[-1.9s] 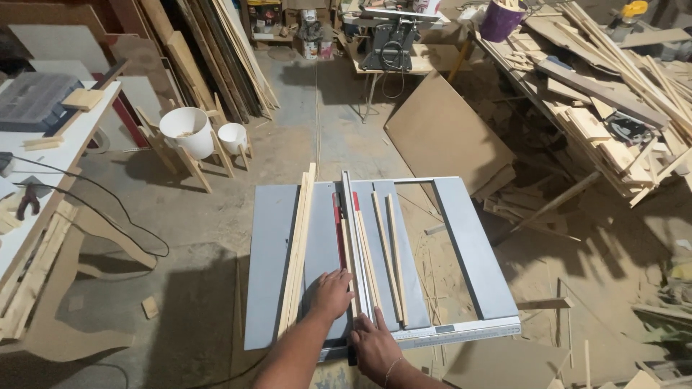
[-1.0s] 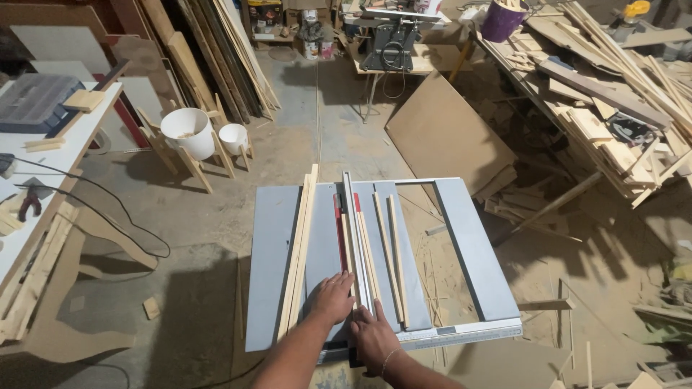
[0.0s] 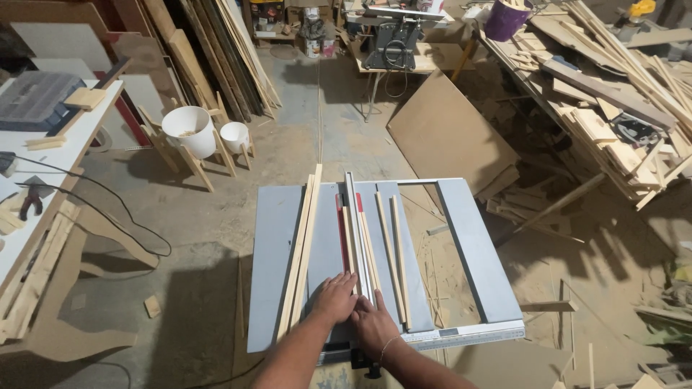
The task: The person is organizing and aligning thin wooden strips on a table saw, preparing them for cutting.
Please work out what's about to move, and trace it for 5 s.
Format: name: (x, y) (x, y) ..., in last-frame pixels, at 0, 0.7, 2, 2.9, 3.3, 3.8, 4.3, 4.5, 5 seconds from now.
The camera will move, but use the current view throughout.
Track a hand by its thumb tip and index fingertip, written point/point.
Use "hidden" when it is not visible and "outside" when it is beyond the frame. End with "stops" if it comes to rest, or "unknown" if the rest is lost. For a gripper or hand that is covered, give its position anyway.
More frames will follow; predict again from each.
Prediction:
thin pale wooden strip: (350, 255) (350, 249) (349, 237) (347, 232) (346, 227) (346, 225) (348, 233) stops
left hand: (356, 294)/(356, 273) (355, 291)/(357, 272) (350, 282)/(355, 264) (346, 281)/(354, 264) (339, 299)/(354, 268) (336, 296)/(353, 266) (357, 297)/(354, 261) stops
right hand: (358, 329)/(345, 308) (358, 323)/(346, 302) (354, 308)/(346, 287) (354, 296)/(349, 290) (352, 295)/(350, 290) (353, 295)/(352, 291) (369, 305)/(367, 296) (371, 323)/(371, 311) (370, 332)/(369, 314)

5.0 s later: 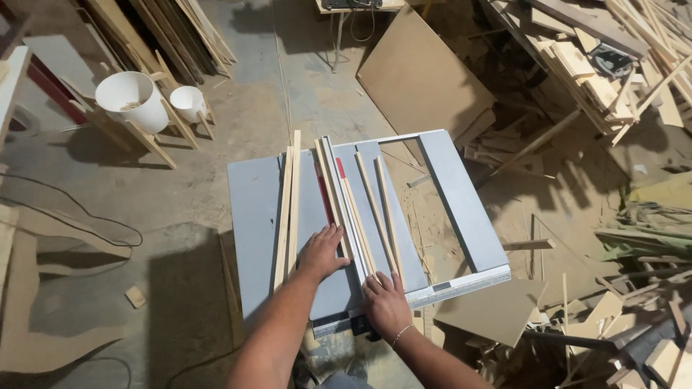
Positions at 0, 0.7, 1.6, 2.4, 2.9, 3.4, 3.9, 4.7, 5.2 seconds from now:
thin pale wooden strip: (331, 199) (329, 193) (329, 185) (330, 187) (329, 184) (328, 184) (327, 183) (326, 178) (326, 174)
left hand: (348, 261)/(340, 226) (346, 254)/(339, 220) (344, 244)/(338, 215) (345, 242)/(340, 217) (339, 243)/(338, 231) (323, 250)/(335, 221) (332, 235)/(335, 227) (334, 220)/(336, 217) (337, 220)/(337, 207)
right hand: (366, 298)/(363, 281) (364, 299)/(363, 280) (366, 300)/(362, 281) (368, 294)/(365, 279) (333, 168)/(340, 155) (314, 143)/(321, 148) (305, 146)/(318, 146) (307, 140)/(319, 141) (307, 137)/(318, 140)

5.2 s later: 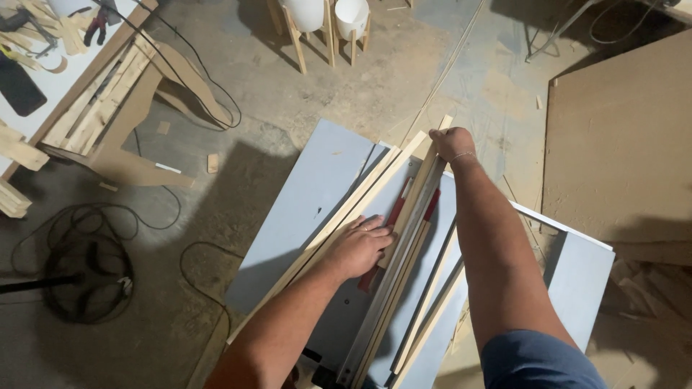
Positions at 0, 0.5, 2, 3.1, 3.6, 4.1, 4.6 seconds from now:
thin pale wooden strip: (414, 193) (416, 186) (424, 165) (446, 125) (521, 150) (488, 249) (384, 333)
long pale wooden strip: (348, 221) (348, 221) (348, 221) (348, 221) (356, 185) (338, 203) (304, 238)
long pale wooden strip: (320, 237) (320, 237) (320, 237) (320, 237) (344, 194) (323, 213) (286, 249)
left hand: (384, 254)/(394, 240) (383, 247)/(396, 224) (393, 222)/(405, 201) (400, 189)/(418, 172) (339, 228)/(334, 193) (299, 270)/(289, 244) (280, 300)/(270, 268)
right hand: (427, 136)/(438, 146) (430, 129)/(439, 143) (440, 107)/(444, 121) (467, 62)/(473, 75) (576, 76)/(559, 87) (527, 243)/(532, 235) outside/(368, 371)

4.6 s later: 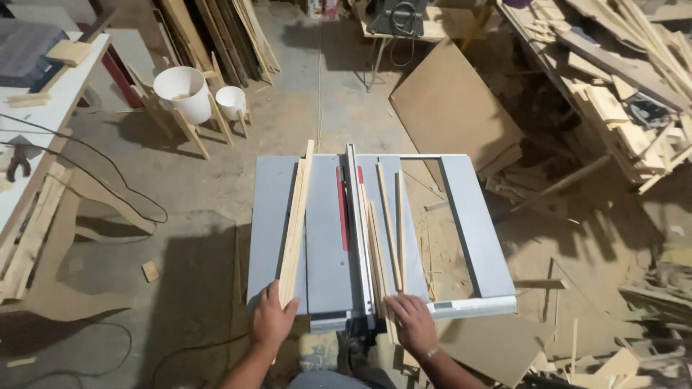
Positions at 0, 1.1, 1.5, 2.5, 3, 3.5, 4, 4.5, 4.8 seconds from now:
thin pale wooden strip: (381, 268) (382, 251) stops
long pale wooden strip: (295, 227) (291, 236) (303, 255) (351, 356) (355, 351) (359, 348) (365, 346) (363, 340) (363, 337)
long pale wooden strip: (287, 240) (283, 248) (283, 248) (283, 248) (271, 251) (279, 241) stops
left hand: (296, 298)/(275, 281) (296, 318)/(288, 320) (321, 322)/(315, 338) (346, 321)/(342, 289) (272, 262)/(261, 260) (341, 320)/(342, 285) (361, 324)/(360, 284) (363, 315)/(358, 274) (363, 311)/(358, 270)
right hand: (401, 312)/(385, 295) (340, 322)/(343, 310) (320, 322)/(321, 304) unknown

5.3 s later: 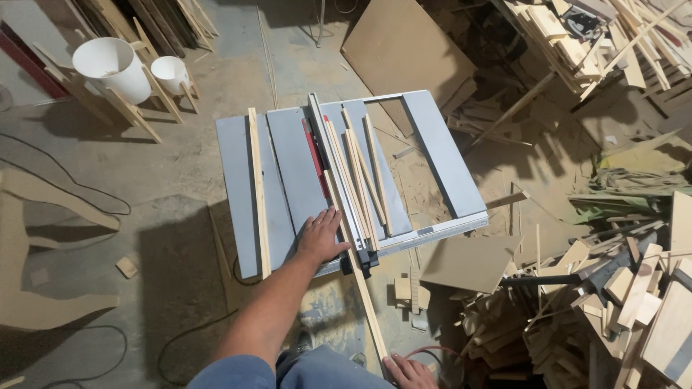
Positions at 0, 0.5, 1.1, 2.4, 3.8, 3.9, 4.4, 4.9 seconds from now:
long pale wooden strip: (356, 265) (354, 260) (352, 256) (350, 247) (345, 234) (345, 234) (344, 229) (342, 226)
left hand: (350, 245)/(339, 210) (349, 240)/(338, 206) (347, 235)/(337, 202) (345, 224)/(334, 193) (341, 216)/(334, 192) (341, 216)/(334, 192) (345, 232)/(334, 194) (346, 237)/(335, 200)
right hand: outside/(385, 357) outside/(383, 351) (378, 384)/(382, 345) (380, 361)/(379, 333) (375, 344)/(367, 319) (376, 344)/(367, 318) (373, 339)/(365, 313) (371, 330)/(363, 307)

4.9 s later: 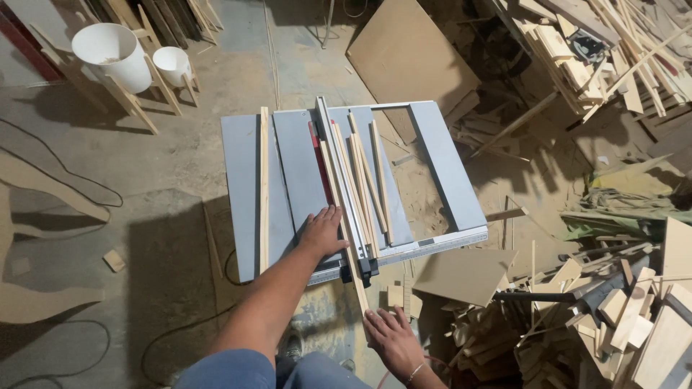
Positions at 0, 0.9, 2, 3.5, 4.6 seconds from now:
long pale wooden strip: (345, 232) (343, 224) (339, 220) (352, 271) (342, 234)
left hand: (348, 244)/(339, 206) (347, 237)/(338, 201) (348, 236)/(338, 200) (358, 289)/(347, 250) (348, 246)/(339, 210)
right hand: (369, 340)/(362, 317) (371, 335)/(361, 309) (367, 318)/(368, 292) (376, 383)/(374, 355) (370, 349)/(365, 311)

